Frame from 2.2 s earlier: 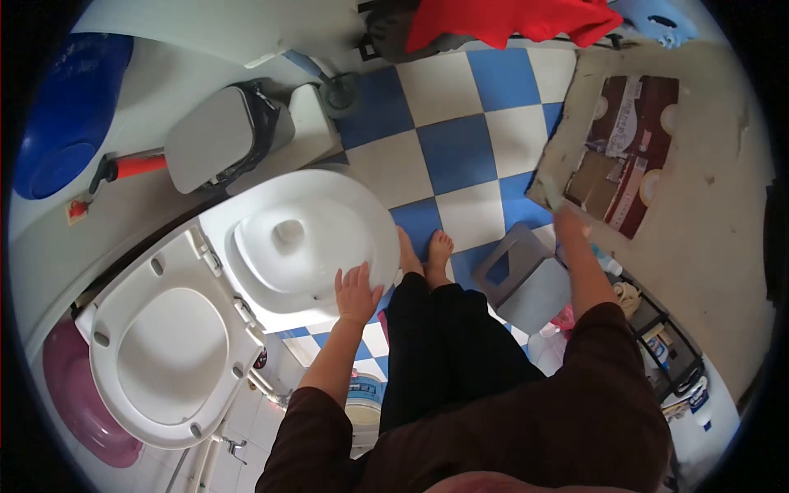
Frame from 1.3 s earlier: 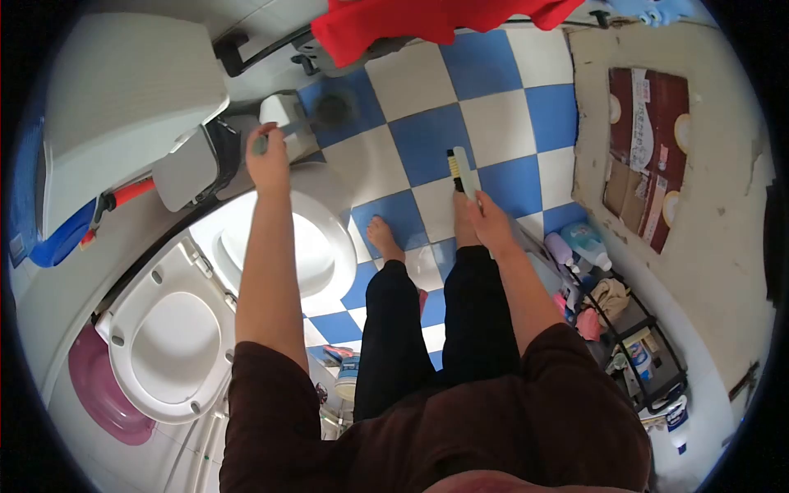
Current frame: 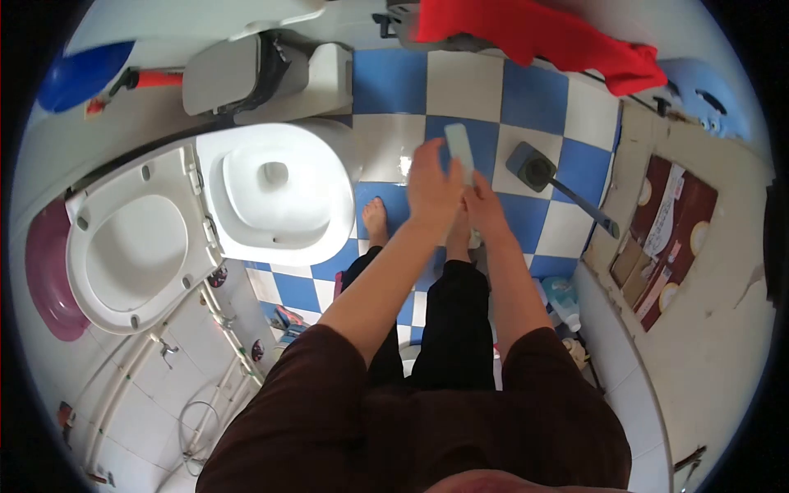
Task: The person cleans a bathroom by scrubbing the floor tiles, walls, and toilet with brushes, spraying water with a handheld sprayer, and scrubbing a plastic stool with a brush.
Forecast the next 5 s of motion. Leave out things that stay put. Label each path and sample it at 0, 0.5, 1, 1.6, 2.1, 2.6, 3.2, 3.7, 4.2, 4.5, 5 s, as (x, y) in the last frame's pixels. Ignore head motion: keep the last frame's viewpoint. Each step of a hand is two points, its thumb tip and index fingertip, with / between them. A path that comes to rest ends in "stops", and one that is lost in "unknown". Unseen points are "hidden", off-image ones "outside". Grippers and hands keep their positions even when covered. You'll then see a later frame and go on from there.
pale green scrub brush: (465, 170) (300, 199) (256, 204) (219, 98) (308, 84) (350, 104) (480, 187) (323, 212) (331, 218) (330, 214) (327, 207)
gray lidded trash bin with black liner: (240, 71) (240, 71) (240, 71) (300, 75) (390, 103) (412, 119) (490, 189) (470, 201) stops
white toilet footstool: (314, 89) (314, 89) (307, 102) (368, 120) (421, 166) (374, 111) (441, 167) (447, 182) stops
orange and pink pump plunger: (160, 79) (160, 79) (160, 79) (160, 79) (160, 79) (160, 79) (160, 79) (160, 79) (303, 77) (288, 91) (274, 186)
left hand: (456, 160)/(438, 143) (304, 194)/(311, 196) (268, 198)/(268, 203) (217, 80)/(219, 79) (324, 95)/(315, 96) (357, 116)/(345, 114) (477, 208)/(464, 191) (335, 207)/(336, 210) (340, 211)/(341, 213) (338, 207)/(338, 211) (332, 206)/(335, 211)
right hand: (465, 187)/(468, 172) (358, 143)/(357, 137) (317, 85)/(338, 79) (372, 102)/(379, 95) (456, 138)/(441, 131) (436, 203)/(439, 194) (458, 250)/(464, 231) (385, 114)/(386, 110) (372, 79)/(373, 66) (354, 106)/(357, 86) (351, 173)/(363, 170)

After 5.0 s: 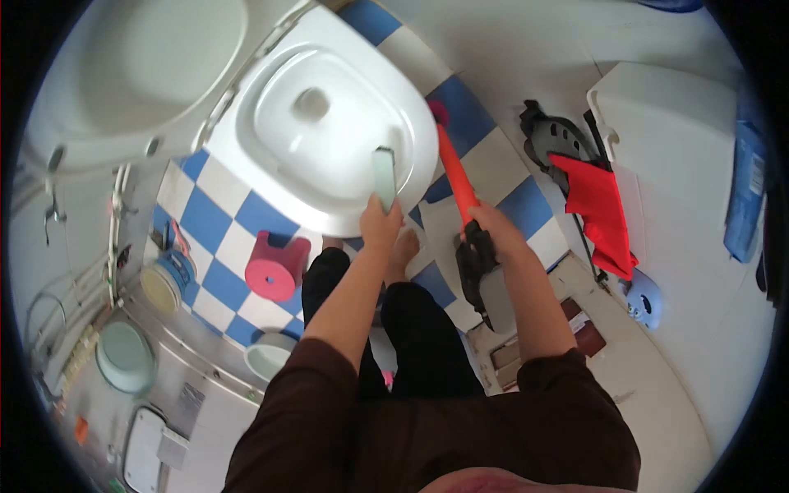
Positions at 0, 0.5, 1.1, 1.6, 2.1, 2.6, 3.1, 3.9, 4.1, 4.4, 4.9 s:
pale green scrub brush: (386, 195) (286, 267) (216, 324) (197, 313) (178, 273) (179, 251) (97, 257) (78, 215) (118, 194) (344, 216) (462, 271)
orange and pink pump plunger: (457, 179) (330, 288) (200, 219) (153, 122) (148, 109) (148, 109) (148, 109) (148, 109) hidden hidden hidden
left hand: (395, 199)/(389, 204) (295, 268)/(293, 268) (220, 318)/(224, 318) (198, 316)/(206, 316) (180, 274)/(182, 271) (160, 266)/(167, 254) unknown
right hand: (470, 206)/(462, 203) (354, 303)/(355, 303) (184, 229)/(186, 240) (116, 120)/(120, 131) (186, 247)/(197, 242) (193, 283)/(205, 269) (113, 307)/(130, 293) (99, 283)/(117, 276) (144, 288)/(165, 268) (328, 312)/(329, 301) (425, 325)/(411, 323)

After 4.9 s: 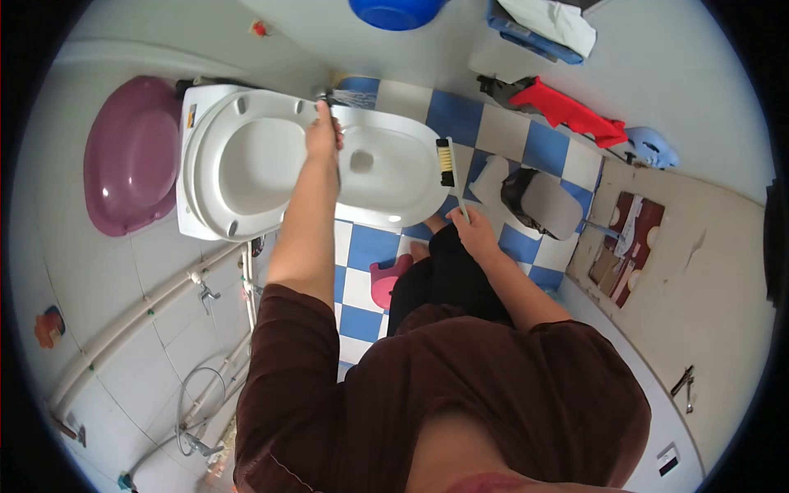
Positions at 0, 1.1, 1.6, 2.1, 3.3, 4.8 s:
pale green scrub brush: (455, 179) (467, 160) (465, 162) (464, 165) (418, 210) (423, 178)
black handheld sprayer: (327, 113) (360, 87) (352, 91) (385, 104) (363, 259) (378, 247)
left hand: (321, 101)/(336, 121) (350, 85)/(363, 106) (348, 89)/(359, 111) (379, 105)/(388, 123) (373, 270)/(366, 266) (397, 243)/(393, 233)
right hand: (454, 211)/(450, 216) (466, 190)/(462, 196) (464, 193)/(461, 198) (461, 195)/(457, 200) (423, 240)/(423, 245) (436, 193)/(427, 203)

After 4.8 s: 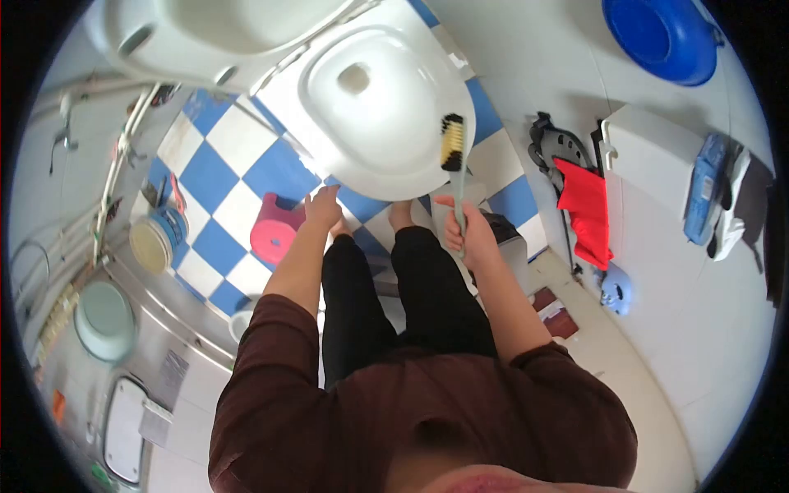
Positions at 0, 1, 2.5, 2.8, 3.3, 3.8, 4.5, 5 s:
pale green scrub brush: (460, 173) (253, 319) (341, 354) (329, 359) (285, 370) (250, 329) (465, 194) (526, 151)
gray plastic stool: (388, 298) (335, 350) (376, 301) (354, 305) (329, 314) (295, 337) (318, 302) (318, 302)
left hand: (334, 202)/(335, 187) (365, 335)/(360, 331) (391, 316)/(414, 310) (370, 317)/(392, 310) (344, 326)/(357, 325) (298, 326)/(298, 322) (349, 217)/(331, 202) (398, 153)/(385, 133)
right hand: (463, 203)/(438, 204) (264, 326)/(264, 315) (339, 356)/(340, 351) (324, 358)/(327, 355) (276, 364)/(282, 364) (258, 323)/(255, 323) (497, 225)/(476, 208) (541, 181)/(532, 166)

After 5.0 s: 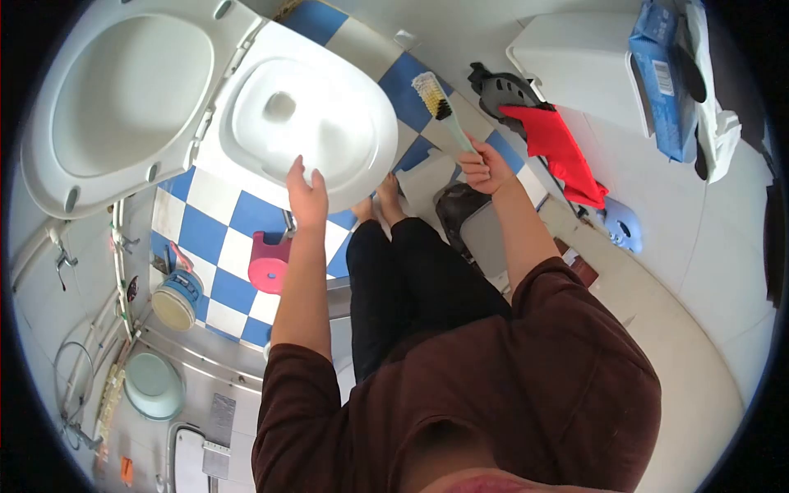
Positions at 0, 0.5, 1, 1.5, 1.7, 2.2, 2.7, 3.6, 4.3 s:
pale green scrub brush: (446, 116) (448, 123) (426, 90) (371, 43) (380, 40) (340, 15) (314, 14) (296, 25) (306, 49)
left hand: (315, 172)/(298, 158) (334, 196)/(321, 179) (337, 144)/(329, 125) (321, 39)/(318, 42) stops
right hand: (475, 142)/(460, 129) (471, 153)/(460, 139) (445, 113)/(435, 103) (377, 59)/(376, 51) (389, 54)/(390, 47) (350, 31)/(344, 20) (325, 20)/(318, 17) (305, 40)/(295, 32) (318, 57)/(309, 54)

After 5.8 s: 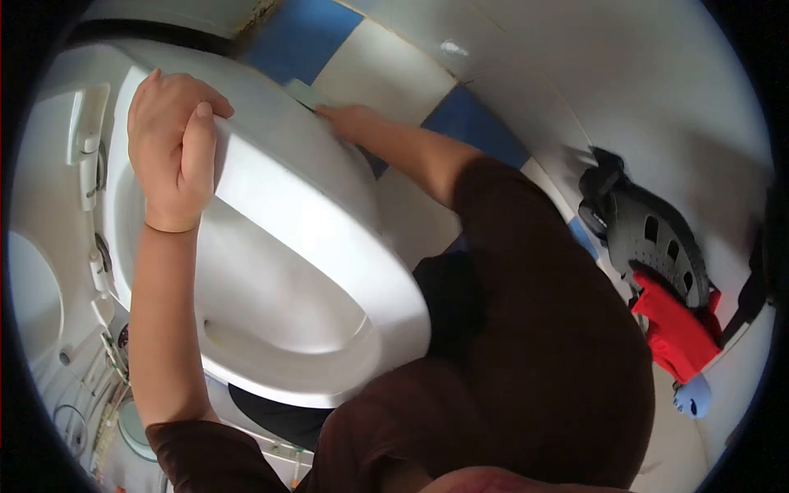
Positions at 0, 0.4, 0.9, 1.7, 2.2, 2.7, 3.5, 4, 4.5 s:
pale green scrub brush: (309, 99) (319, 105) (309, 98) (283, 22) (261, 60) (291, 13) (362, 133) (390, 143) (407, 113)
left hand: (201, 105)/(212, 112) (199, 109)/(208, 116) (204, 107)/(211, 116) (200, 113)/(205, 119) (195, 115)/(200, 121) (197, 127)/(201, 130) (196, 110)/(202, 117) stops
right hand: (338, 121)/(317, 110) (347, 133)/(327, 118) (337, 125)/(317, 108) (290, 42)/(285, 33) (278, 74)/(267, 67) (302, 38)/(293, 24) (383, 151)/(370, 138) (411, 163)/(393, 144) (419, 138)/(408, 113)

